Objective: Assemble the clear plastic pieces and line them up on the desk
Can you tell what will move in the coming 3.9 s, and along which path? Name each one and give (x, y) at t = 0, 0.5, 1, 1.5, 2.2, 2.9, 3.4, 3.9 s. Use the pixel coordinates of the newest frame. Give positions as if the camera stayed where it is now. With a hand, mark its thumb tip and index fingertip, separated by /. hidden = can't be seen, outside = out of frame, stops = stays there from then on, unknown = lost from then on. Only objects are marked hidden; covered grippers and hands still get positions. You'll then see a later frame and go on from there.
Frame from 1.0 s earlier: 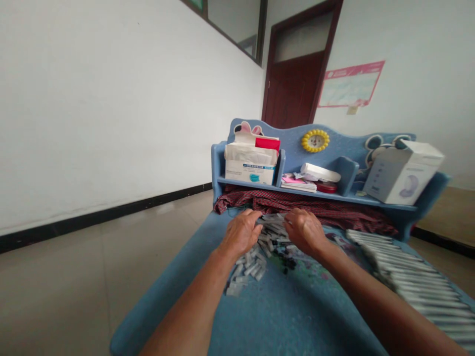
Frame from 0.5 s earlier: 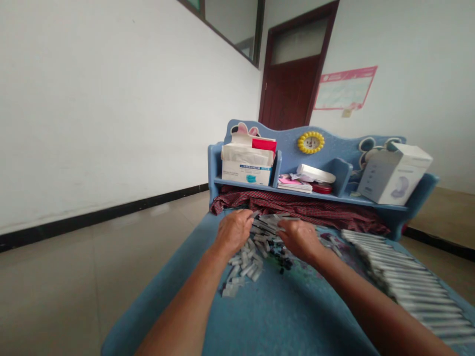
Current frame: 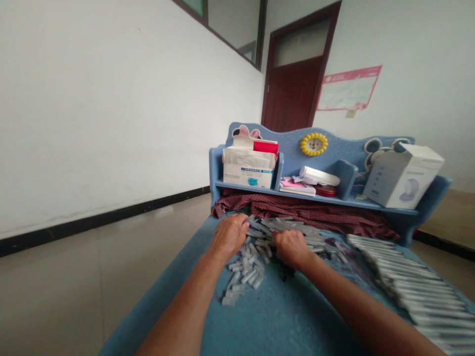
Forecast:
gray translucent pen barrel: hidden hidden hidden (274, 242) (275, 236) (288, 247) (293, 249) (293, 253)
thin pen refill: hidden (300, 233) (306, 244) (290, 242) hidden hidden hidden hidden
left hand: (249, 225)/(251, 225) (252, 230)/(256, 229) (259, 234)/(264, 233) (272, 243)/(278, 241) (275, 241)/(275, 243) (284, 252)/(286, 255) (287, 257)/(286, 264) (289, 262)/(288, 270)
right hand: (281, 241)/(278, 242) (310, 235)/(309, 246) (318, 243)/(321, 257) (299, 241)/(303, 253) (292, 274)/(291, 280) (307, 253)/(306, 249) (306, 249)/(302, 245) (303, 253)/(300, 252)

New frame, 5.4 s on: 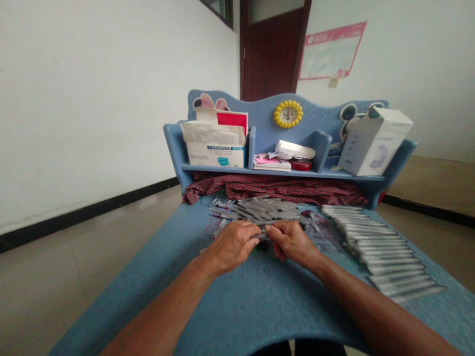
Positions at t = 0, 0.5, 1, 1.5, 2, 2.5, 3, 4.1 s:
gray translucent pen barrel: (263, 232) (260, 235) (264, 230) (261, 233) (262, 229) (260, 230) (261, 231) (248, 231)
left hand: (258, 241)/(260, 243) (255, 241)/(257, 243) (258, 235)/(261, 238) (254, 237)/(254, 242) (257, 236)/(258, 236) (257, 238)/(255, 234) (256, 236)/(257, 237) (248, 234)/(245, 238)
right hand: (264, 226)/(274, 244) (267, 234)/(272, 246) (267, 225)/(277, 244) (267, 226)/(273, 246) (269, 223)/(273, 243) (268, 224)/(273, 242) (268, 225)/(273, 242) (261, 260)/(268, 262)

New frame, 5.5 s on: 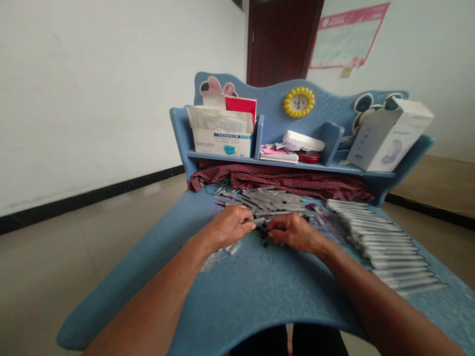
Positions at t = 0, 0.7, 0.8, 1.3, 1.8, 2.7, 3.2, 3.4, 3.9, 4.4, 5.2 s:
gray translucent pen barrel: (257, 222) (266, 221) (267, 222) (268, 221) (268, 220) (254, 234) (270, 223) (269, 227) stops
small black pen plug: (266, 228) (275, 217) (275, 217) (277, 216) (280, 211) (279, 210) (277, 222) hidden hidden hidden hidden
left hand: (254, 226)/(252, 230) (262, 229)/(263, 233) (263, 229)/(263, 234) (266, 229)/(262, 235) (267, 227)/(263, 234) (271, 224)/(272, 235) (267, 230)/(264, 240) (264, 233)/(263, 242) (264, 235)/(261, 246) (261, 235)/(259, 236) (261, 235)/(259, 237)
right hand: (271, 235)/(269, 237) (277, 221)/(276, 217) (277, 221)/(276, 218) (280, 218)/(276, 216) (284, 214)/(278, 210) (280, 214)/(271, 211) (280, 224)/(277, 230) (277, 228)/(283, 240) (277, 230)/(281, 239) (275, 225)/(277, 233) (273, 225)/(279, 237)

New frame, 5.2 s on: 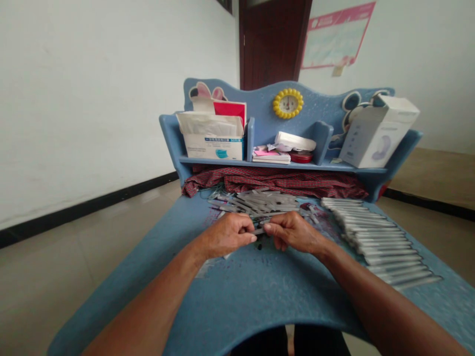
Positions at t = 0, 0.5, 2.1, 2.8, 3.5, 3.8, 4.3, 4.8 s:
gray translucent pen barrel: (258, 231) (258, 232) (262, 231) (257, 233) (258, 223) (262, 216) (250, 220) (250, 221)
clear plastic pen cap: hidden hidden hidden hidden (228, 222) (232, 214) stops
right hand: (264, 228)/(271, 239) (261, 228)/(272, 243) (281, 225)/(293, 235) (273, 229)/(284, 238) (276, 219)/(284, 231) (282, 216)/(288, 226) (265, 228)/(272, 239) (266, 228)/(271, 239)

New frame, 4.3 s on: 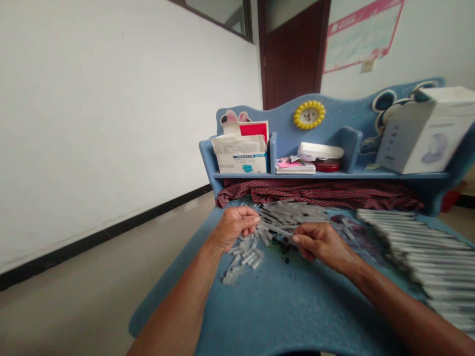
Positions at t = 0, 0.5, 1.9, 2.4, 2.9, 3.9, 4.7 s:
gray translucent pen barrel: (277, 229) (277, 230) outside hidden hidden hidden hidden
left hand: (261, 218)/(260, 222) (263, 219)/(260, 225) (280, 228)/(277, 233) (276, 229)/(272, 235) (275, 231)/(270, 238) (273, 231)/(271, 236) (263, 213)/(261, 219)
right hand: (292, 238)/(300, 250) (294, 238)/(299, 250) outside unknown

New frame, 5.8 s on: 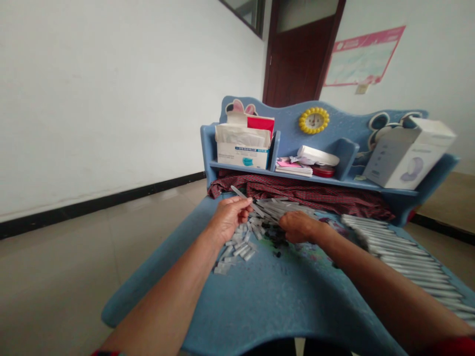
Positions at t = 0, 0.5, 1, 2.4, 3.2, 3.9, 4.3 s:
gray translucent pen barrel: (246, 201) (244, 200) (244, 200) (198, 171) (256, 203) (275, 223) (276, 225)
left hand: (254, 200)/(250, 206) (252, 200)/(248, 205) (253, 201)/(250, 206) (193, 177)/(195, 174) (254, 200)/(254, 203) (274, 218)/(271, 220) (276, 220)/(273, 223)

